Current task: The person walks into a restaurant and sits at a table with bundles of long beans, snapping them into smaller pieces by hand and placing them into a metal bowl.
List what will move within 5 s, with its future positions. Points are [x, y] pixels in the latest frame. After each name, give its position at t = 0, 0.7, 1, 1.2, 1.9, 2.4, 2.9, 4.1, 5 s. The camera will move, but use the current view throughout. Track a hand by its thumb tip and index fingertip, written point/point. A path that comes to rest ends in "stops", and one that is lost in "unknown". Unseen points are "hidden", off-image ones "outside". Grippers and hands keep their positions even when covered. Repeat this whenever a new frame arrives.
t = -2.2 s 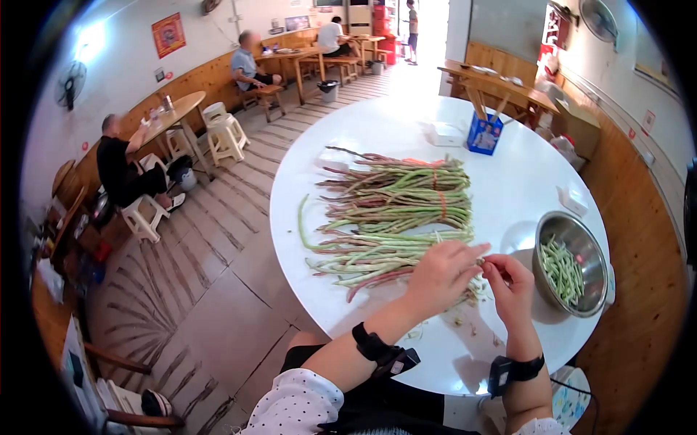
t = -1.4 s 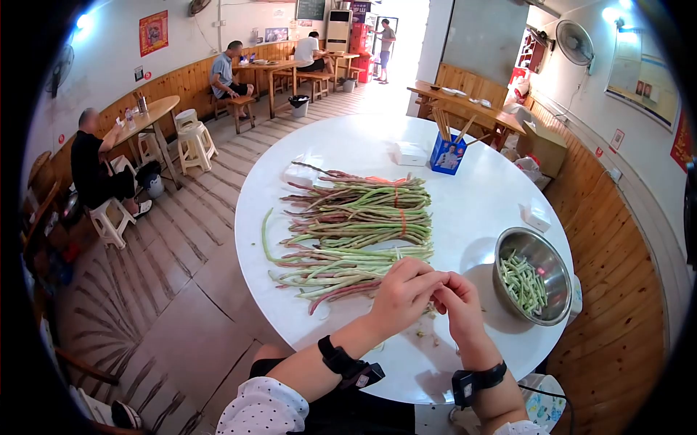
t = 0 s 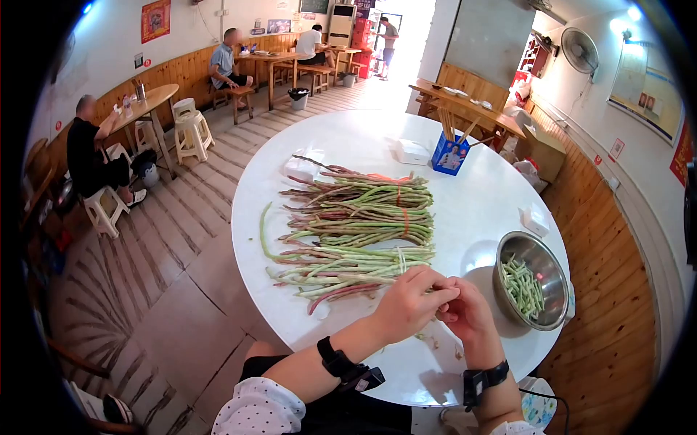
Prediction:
pale green long bean: [432, 290] [422, 288] [433, 286] [438, 285] [445, 290] [453, 281] [439, 278] [440, 282] [432, 301]
left hand: [441, 301]/[457, 290] [444, 296]/[460, 285] [442, 297]/[461, 284] [443, 295]/[458, 282] [444, 295]/[437, 288] [441, 291]/[441, 281] [436, 282]/[433, 280] [440, 286]/[442, 279] [442, 281]/[448, 284]
right hand: [452, 286]/[447, 291] [447, 288]/[448, 294] [459, 296]/[452, 272] [454, 293]/[447, 274] [474, 274]/[463, 265] [477, 272]/[472, 266] [447, 287]/[448, 276] [495, 268]/[492, 263] [453, 285]/[455, 280]

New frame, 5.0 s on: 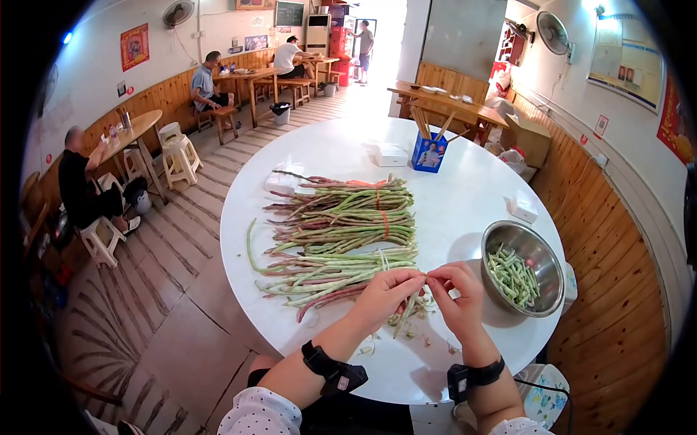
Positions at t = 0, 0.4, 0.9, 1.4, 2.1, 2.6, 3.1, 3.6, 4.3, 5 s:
pale green long bean: [412, 298] [397, 288] [397, 273] [398, 267] [415, 267] [393, 262] [410, 278] [380, 259] [421, 285] [431, 303]
left hand: [420, 277]/[428, 280] [392, 257]/[398, 259] [370, 244]/[373, 246] [370, 244]/[373, 241] [401, 264]/[403, 265] [401, 259]/[409, 256] [419, 280]/[422, 284] [374, 245]/[380, 248] [410, 283]/[420, 271] [383, 253]/[389, 259]
right hand: [431, 280]/[433, 276] [440, 279]/[440, 277] [441, 276]/[437, 265] [423, 285]/[417, 278] [435, 277]/[433, 274] [433, 276]/[418, 286] [427, 281]/[426, 275] [430, 284]/[431, 283] [428, 289]/[429, 288] [424, 296]/[430, 298]

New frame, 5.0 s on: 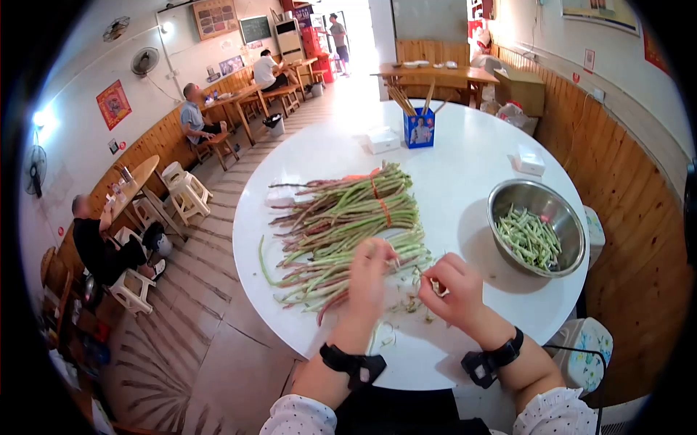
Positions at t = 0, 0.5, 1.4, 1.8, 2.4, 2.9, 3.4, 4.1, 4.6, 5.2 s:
pale green long bean: hidden hidden [386, 258] [360, 227] [411, 254] [420, 264] [404, 263] [359, 278] [415, 279] [416, 271]
left hand: [380, 244]/[388, 248] [368, 248]/[365, 243] [381, 264]/[378, 261] [349, 254]/[351, 235] [395, 272]/[406, 252] [414, 271]/[423, 252] [405, 278]/[422, 253] [415, 282]/[425, 261] [407, 279]/[422, 256] [422, 267]/[427, 257]
right hand: [427, 280]/[434, 281] [444, 253]/[445, 255] [439, 258]/[439, 259] [438, 256]/[439, 251] [438, 256]/[437, 242] [432, 266]/[428, 252] [428, 265]/[424, 259] [431, 269]/[423, 271] [436, 265]/[427, 268] [434, 264]/[426, 267]

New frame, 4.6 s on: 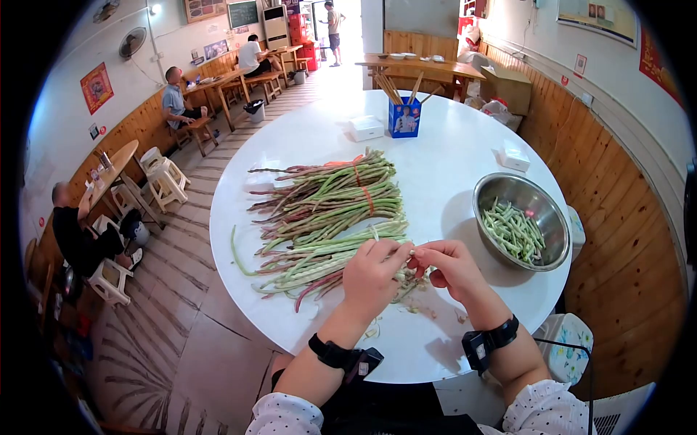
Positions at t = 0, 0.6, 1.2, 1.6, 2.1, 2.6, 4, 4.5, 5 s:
pale green long bean: [401, 270] [403, 260] [383, 262] [416, 252] [399, 260] [386, 265] [385, 262] [388, 268] [381, 263]
left hand: [393, 269]/[409, 246] [409, 257]/[414, 246] [406, 252]/[400, 238] [403, 262]/[402, 253] [397, 260]/[402, 250] [399, 257]/[395, 250] [392, 254]/[389, 248] [401, 256]/[397, 246] [395, 252]/[394, 241]
right hand: [423, 255]/[413, 258] [421, 254]/[412, 257] [423, 253]/[416, 256] [447, 230]/[442, 223] [422, 255]/[420, 247] [471, 213]/[466, 209] [440, 236]/[437, 218] [416, 260]/[410, 249] [510, 201]/[511, 190]

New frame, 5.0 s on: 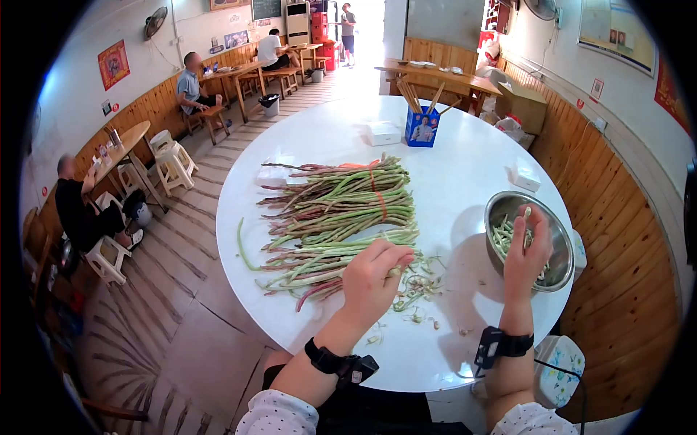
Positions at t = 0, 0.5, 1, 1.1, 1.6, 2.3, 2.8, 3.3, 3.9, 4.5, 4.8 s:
pale green long bean: [393, 271] [386, 272] [381, 265] [378, 261] [390, 264] [397, 277] [421, 256] [406, 271] [395, 261] [387, 247] [388, 254]
left hand: [408, 261]/[409, 250] [417, 268]/[421, 258] [365, 235]/[374, 234] [349, 228]/[358, 231] [371, 233]/[377, 238] [402, 254]/[413, 257] [408, 253]/[415, 252] [392, 244]/[398, 249] [375, 233]/[380, 245] [410, 259]/[407, 260] [411, 263]/[408, 263]
right hand: [523, 221]/[525, 210] [425, 277]/[425, 261] [432, 274]/[435, 268] [436, 271]/[439, 264] [401, 292]/[396, 283] [412, 290]/[407, 283] [426, 267]/[427, 254] [435, 258]/[427, 254] [412, 282]/[405, 279] [419, 274]/[419, 264] [422, 272]/[422, 266]

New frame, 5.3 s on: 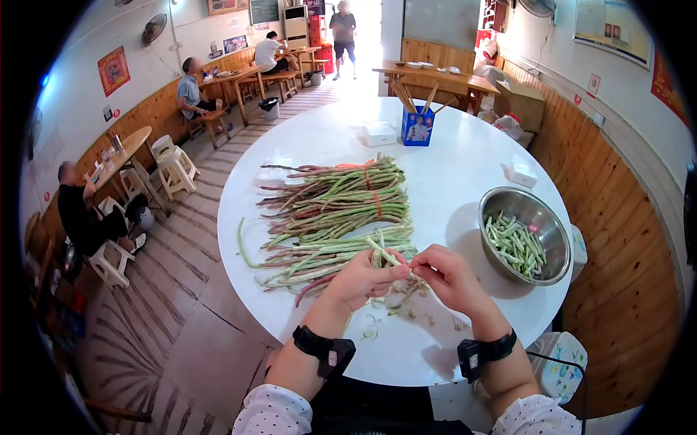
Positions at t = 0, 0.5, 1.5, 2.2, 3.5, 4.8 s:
pale green long bean: hidden hidden [352, 257] [346, 250] [350, 273] [341, 275]
left hand: [406, 271]/[404, 268] [419, 266]/[416, 257] [338, 263]/[336, 256] [313, 258]/[318, 249] [427, 253]/[429, 245] [413, 255]/[417, 243]
right hand: [421, 273]/[418, 269] [460, 247]/[456, 243] [422, 264]/[426, 269] [426, 258]/[424, 255] [439, 248]/[438, 241] [431, 248]/[429, 245]

